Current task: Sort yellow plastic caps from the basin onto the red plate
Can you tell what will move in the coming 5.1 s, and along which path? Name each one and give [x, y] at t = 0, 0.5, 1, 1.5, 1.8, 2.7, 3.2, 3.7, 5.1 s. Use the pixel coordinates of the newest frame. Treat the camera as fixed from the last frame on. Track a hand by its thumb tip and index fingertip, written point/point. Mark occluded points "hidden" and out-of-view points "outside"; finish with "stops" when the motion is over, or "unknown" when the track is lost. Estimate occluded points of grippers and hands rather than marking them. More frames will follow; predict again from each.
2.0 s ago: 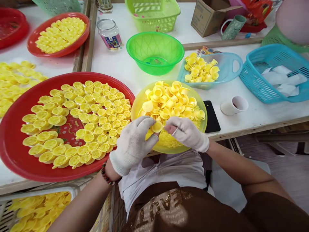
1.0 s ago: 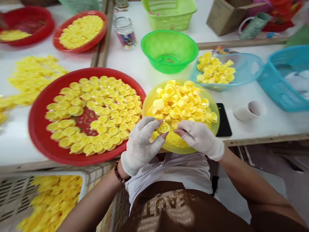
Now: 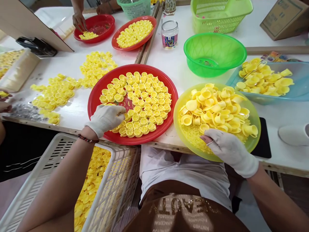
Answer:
yellow plastic cap: hidden hidden [200, 125] [208, 132] [210, 131] [210, 131] [130, 100] hidden hidden
left hand: [124, 114]/[125, 114] [179, 118]/[177, 115] [202, 130]/[202, 122] [202, 136]/[205, 134] [207, 134]/[206, 132] [211, 138]/[209, 130] [135, 104]/[131, 98] [137, 102]/[135, 102] [202, 136]/[208, 130]
right hand: [203, 138]/[207, 141] [196, 142]/[199, 142] [227, 111]/[218, 123] [247, 100]/[224, 112] [251, 101]/[226, 112] [221, 122]/[215, 127] [206, 137]/[207, 141] [198, 143]/[199, 143] [251, 109]/[237, 119]

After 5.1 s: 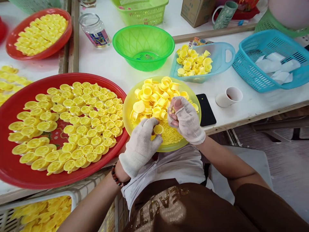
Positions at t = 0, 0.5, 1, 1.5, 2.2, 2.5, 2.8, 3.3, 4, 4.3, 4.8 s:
yellow plastic cap: [158, 130] [159, 129] [158, 128] [136, 130] hidden hidden hidden hidden hidden hidden hidden
handful of small yellow plastic inserts: hidden hidden hidden hidden hidden hidden hidden [170, 119] [168, 111] [168, 111] hidden
left hand: [156, 134]/[159, 126] [156, 134]/[157, 122] [156, 134]/[157, 121] [135, 135]/[136, 125] unknown
right hand: [175, 98]/[174, 109] [161, 119]/[163, 124] [157, 122]/[160, 124] [156, 128]/[159, 129] [158, 133]/[160, 135] [155, 142]/[157, 140] [154, 144]/[161, 142] [168, 100]/[166, 116] [176, 89]/[164, 106] [175, 90]/[164, 107] [169, 98]/[167, 110]

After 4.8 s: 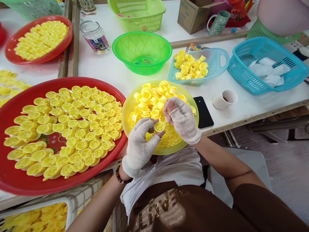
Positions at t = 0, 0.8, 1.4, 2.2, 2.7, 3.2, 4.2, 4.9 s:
yellow plastic cap: [159, 127] [129, 132] [157, 129] [150, 130] [30, 151] hidden hidden hidden
left hand: [162, 131]/[160, 124] [132, 138]/[127, 129] [156, 132]/[155, 127] [150, 135]/[146, 128] [39, 149]/[33, 145] [64, 145]/[59, 145] [158, 124]/[157, 131] [154, 124]/[154, 133]
right hand: [167, 101]/[165, 113] [162, 128]/[165, 131] [161, 128]/[161, 125] [162, 128]/[161, 129] [160, 134]/[161, 136] [163, 134]/[162, 137] [169, 100]/[166, 111] [160, 121]/[162, 125]

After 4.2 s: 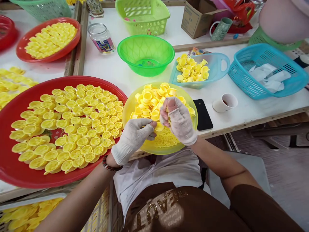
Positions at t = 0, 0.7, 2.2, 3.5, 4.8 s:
left hand: [158, 124]/[157, 131] [154, 124]/[154, 132] [156, 132]/[155, 123] unknown
right hand: [169, 100]/[167, 111] [160, 120]/[162, 124] [160, 119]/[160, 119] [158, 136]/[158, 137] [171, 89]/[169, 107]

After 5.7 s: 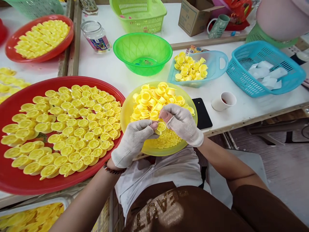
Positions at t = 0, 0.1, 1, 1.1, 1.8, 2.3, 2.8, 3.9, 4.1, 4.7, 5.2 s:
yellow plastic cap: [161, 126] [161, 126] [162, 128] [160, 126] [147, 129] hidden hidden hidden hidden hidden hidden
yellow plastic cap: hidden hidden hidden hidden hidden hidden hidden hidden hidden [156, 121] [162, 128]
handful of small yellow plastic inserts: hidden hidden hidden hidden hidden hidden hidden [169, 119] [174, 117] [174, 112] [169, 116]
left hand: [160, 125]/[159, 129] [160, 125]/[159, 129] [161, 125]/[160, 131] [160, 125]/[159, 128] [141, 128]/[142, 133] [4, 141]/[15, 140] [30, 143]/[35, 144] [146, 128]/[147, 129] [146, 127]/[147, 129] [158, 124]/[155, 118] [162, 132]/[161, 125]
right hand: [162, 113]/[163, 119] [161, 115]/[162, 121] [162, 113]/[156, 110] [164, 110]/[159, 110] [164, 123]/[162, 121] [158, 135]/[157, 133] [159, 135]/[157, 133] [165, 102]/[164, 113] [168, 98]/[167, 111] [175, 89]/[169, 104] [174, 93]/[168, 108]

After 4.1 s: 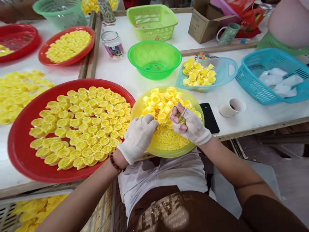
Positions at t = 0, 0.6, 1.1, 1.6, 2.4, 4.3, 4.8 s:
large red plate: [72, 130] [72, 130] [72, 130] [72, 130] [72, 130] [73, 135] [83, 107]
yellow plastic cap: hidden [163, 122] [169, 130] [169, 130] [93, 140] hidden hidden
left hand: [154, 128]/[154, 130] [165, 126]/[163, 120] [169, 134]/[168, 127] [171, 134]/[168, 127] [96, 143]/[93, 135] [32, 174]/[43, 166] [64, 135]/[67, 134]
right hand: [177, 101]/[176, 113] [185, 93]/[178, 107] [184, 97]/[177, 111] [185, 98]/[180, 111] [173, 141]/[165, 136] [173, 139]/[168, 133] [171, 138]/[166, 133]

